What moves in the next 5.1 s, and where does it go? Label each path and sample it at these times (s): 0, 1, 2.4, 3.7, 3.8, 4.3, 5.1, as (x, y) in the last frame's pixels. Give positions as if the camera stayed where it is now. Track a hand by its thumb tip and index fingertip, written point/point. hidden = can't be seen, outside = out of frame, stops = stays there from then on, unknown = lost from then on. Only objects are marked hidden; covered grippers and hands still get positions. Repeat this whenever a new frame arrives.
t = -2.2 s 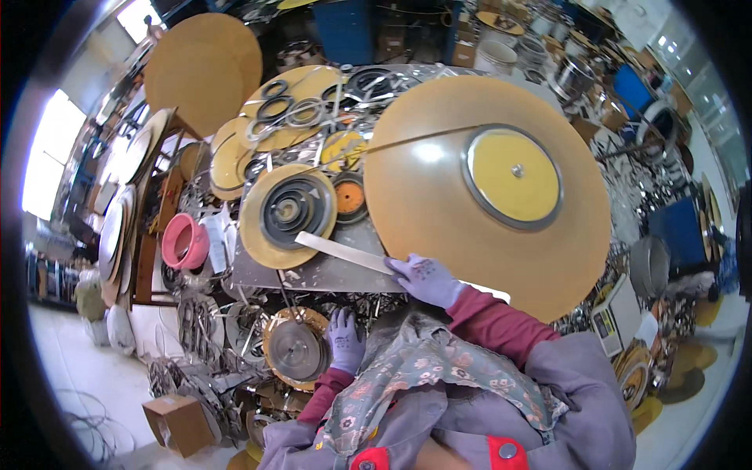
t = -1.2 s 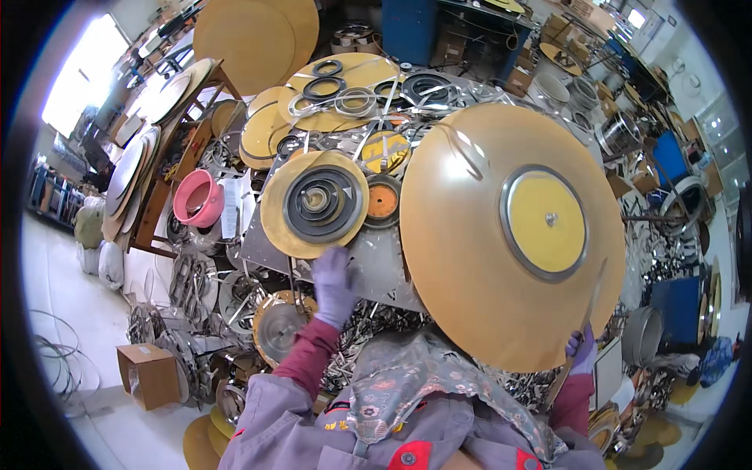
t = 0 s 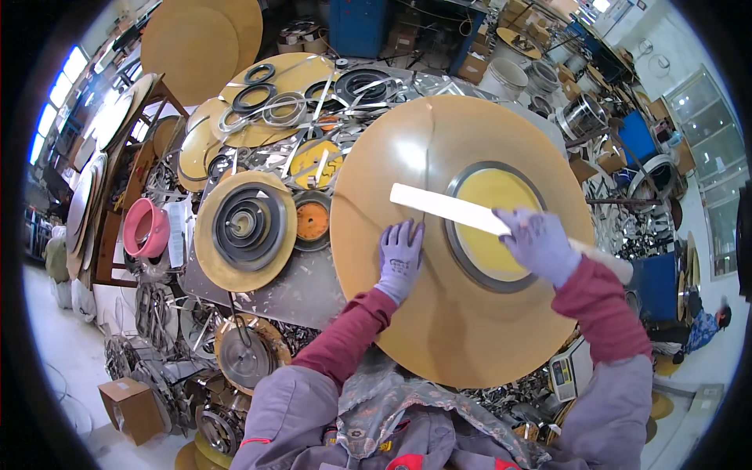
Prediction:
long flat metal strip: (511, 226) hidden (508, 230) (497, 240) (497, 243) (556, 283) (522, 291)
left hand: (418, 249)/(418, 224) (443, 262)/(439, 239) (443, 250)/(439, 225) (439, 253)/(438, 227) (442, 259)/(441, 232) (449, 268)/(437, 241) (422, 269)/(426, 245)
right hand: (507, 240)/(501, 212) (614, 261)/(610, 253) (506, 241)/(511, 228) (495, 250)/(499, 235) (494, 255)/(498, 239) (548, 295)/(556, 285) (542, 373)/(552, 365)

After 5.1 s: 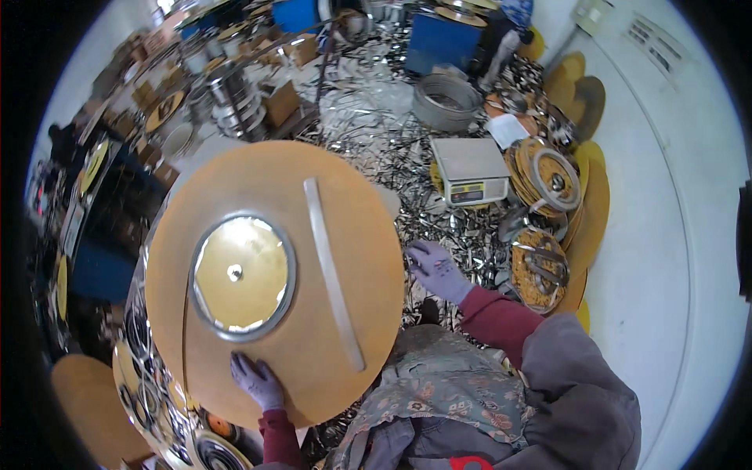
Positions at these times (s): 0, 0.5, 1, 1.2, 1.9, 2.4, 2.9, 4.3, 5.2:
printed paper sheet: (508, 129) (508, 129) (508, 129) (508, 129) (507, 136) (501, 110) (496, 98) (477, 80) (476, 84)
left hand: (259, 365)/(240, 355) (248, 320)/(223, 301) (385, 173)/(378, 148) (412, 199)/(399, 179) (463, 201)/(449, 188) (464, 145)/(447, 125) (468, 96)/(456, 98) (441, 97)/(435, 106) (440, 104)/(433, 111)
right hand: (414, 269)/(410, 252) (522, 223)/(525, 212) (518, 151)/(515, 152) (506, 147)/(504, 147) (501, 151)/(497, 152) (531, 115)/(527, 116) (540, 69)/(527, 68) (529, 60)/(522, 60) (529, 62)/(522, 61)

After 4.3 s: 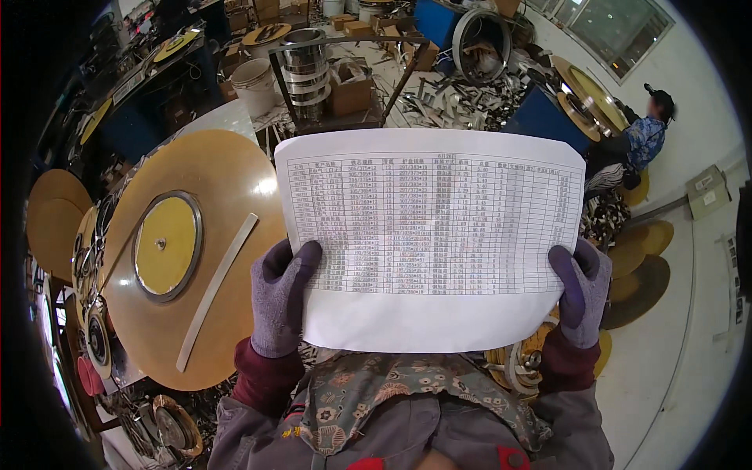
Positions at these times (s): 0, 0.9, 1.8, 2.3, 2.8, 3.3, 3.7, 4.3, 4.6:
printed paper sheet: (431, 235) (419, 244) (423, 260) (538, 291) (559, 340) (550, 297) (542, 283) (543, 280) (551, 285)
left hand: (313, 245)/(321, 245) (298, 257)/(308, 252) (349, 261)/(351, 266) (410, 318)/(407, 316) (440, 319)/(440, 315) (429, 328)/(426, 322) (395, 350)/(391, 346) (400, 362)/(397, 356) (402, 349)/(377, 334)
right hand: (556, 251)/(551, 240) (550, 257)/(545, 243) (484, 270)/(484, 273) (542, 325)/(536, 332) (549, 371)/(547, 368) (550, 320)/(543, 324) (537, 304)/(530, 308) (551, 304)/(557, 310) (550, 308)/(556, 308)

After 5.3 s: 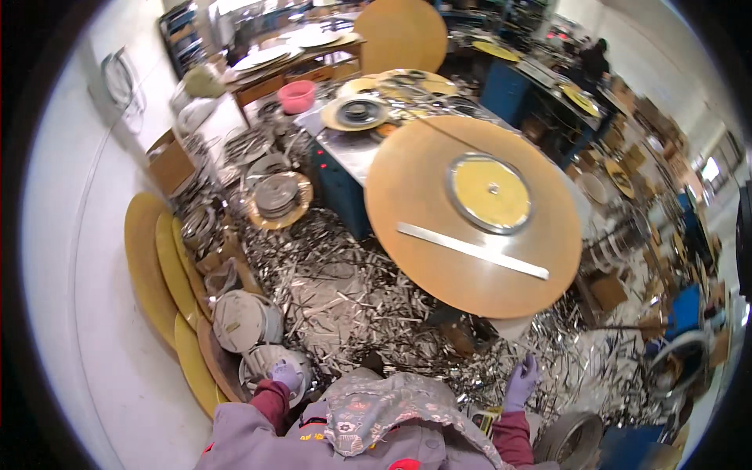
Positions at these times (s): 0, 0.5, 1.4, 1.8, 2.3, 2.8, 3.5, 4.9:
left hand: (304, 375)/(292, 369) (290, 380)/(278, 377) (257, 343)/(248, 345) (218, 297)/(217, 297) (240, 300)/(241, 303) (257, 310)/(259, 313) (250, 308)/(252, 312) (254, 164)/(263, 155)
right hand: (520, 364)/(528, 355) (370, 251)/(364, 240) (317, 240)/(315, 239) (262, 251)/(262, 252) (281, 240)/(279, 241) (275, 247)/(275, 248) (278, 255)/(278, 255) (303, 159)/(313, 158)

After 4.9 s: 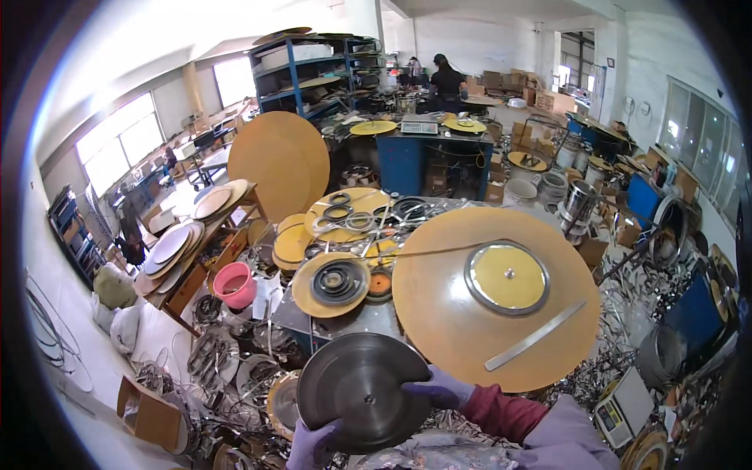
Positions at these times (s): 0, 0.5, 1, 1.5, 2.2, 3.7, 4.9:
dark steel reel disc: (364, 394) (395, 359) (371, 374) (357, 391) (320, 373) (303, 422) hidden
steel reel cover disc: hidden hidden (400, 383) (421, 371) (278, 398) hidden hidden
left hand: (335, 425)/(327, 406) (365, 397)/(364, 367) (394, 403)/(389, 391) (371, 408)/(362, 398) (330, 403)/(321, 394) (318, 449)/(304, 439) (418, 313)/(409, 294)
right hand: (404, 390)/(394, 375) (451, 352)/(434, 345) (398, 418)/(394, 355) (434, 376)/(417, 350) (290, 393)/(273, 385) (434, 308)/(435, 290) (522, 396)/(518, 393)

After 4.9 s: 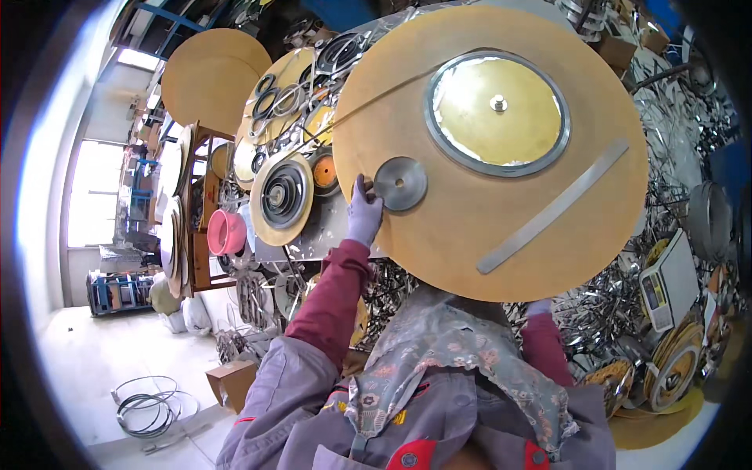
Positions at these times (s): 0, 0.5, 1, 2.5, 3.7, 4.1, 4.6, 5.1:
long flat metal strip: (558, 209) (558, 209) (558, 209) (558, 209) (580, 201) (595, 235) (613, 229) (486, 184)
small steel disc with center hole: (399, 183) (404, 185) (399, 185) (402, 188) (402, 188) (402, 188) (407, 185) (378, 120)
shiny metal rod: hidden (569, 313) (447, 216) (649, 286) hidden hidden hidden hidden
thin dark metal rod: (293, 267) (293, 267) (293, 267) hidden (261, 280) (380, 237) (391, 228) (371, 164)
left hand: (381, 201)/(363, 178) (385, 190)/(376, 161) (387, 193)/(378, 164) (315, 246)/(293, 235) (271, 283)/(265, 277) (353, 286)/(354, 264) (368, 278)/(367, 256) (364, 207)/(361, 205)
right hand: (550, 270)/(546, 262) (561, 322)/(567, 308) (474, 245)/(481, 241) (639, 297)/(646, 296) (566, 266)/(587, 257) (590, 268)/(608, 253) (606, 264)/(622, 254) (483, 240)/(489, 224)

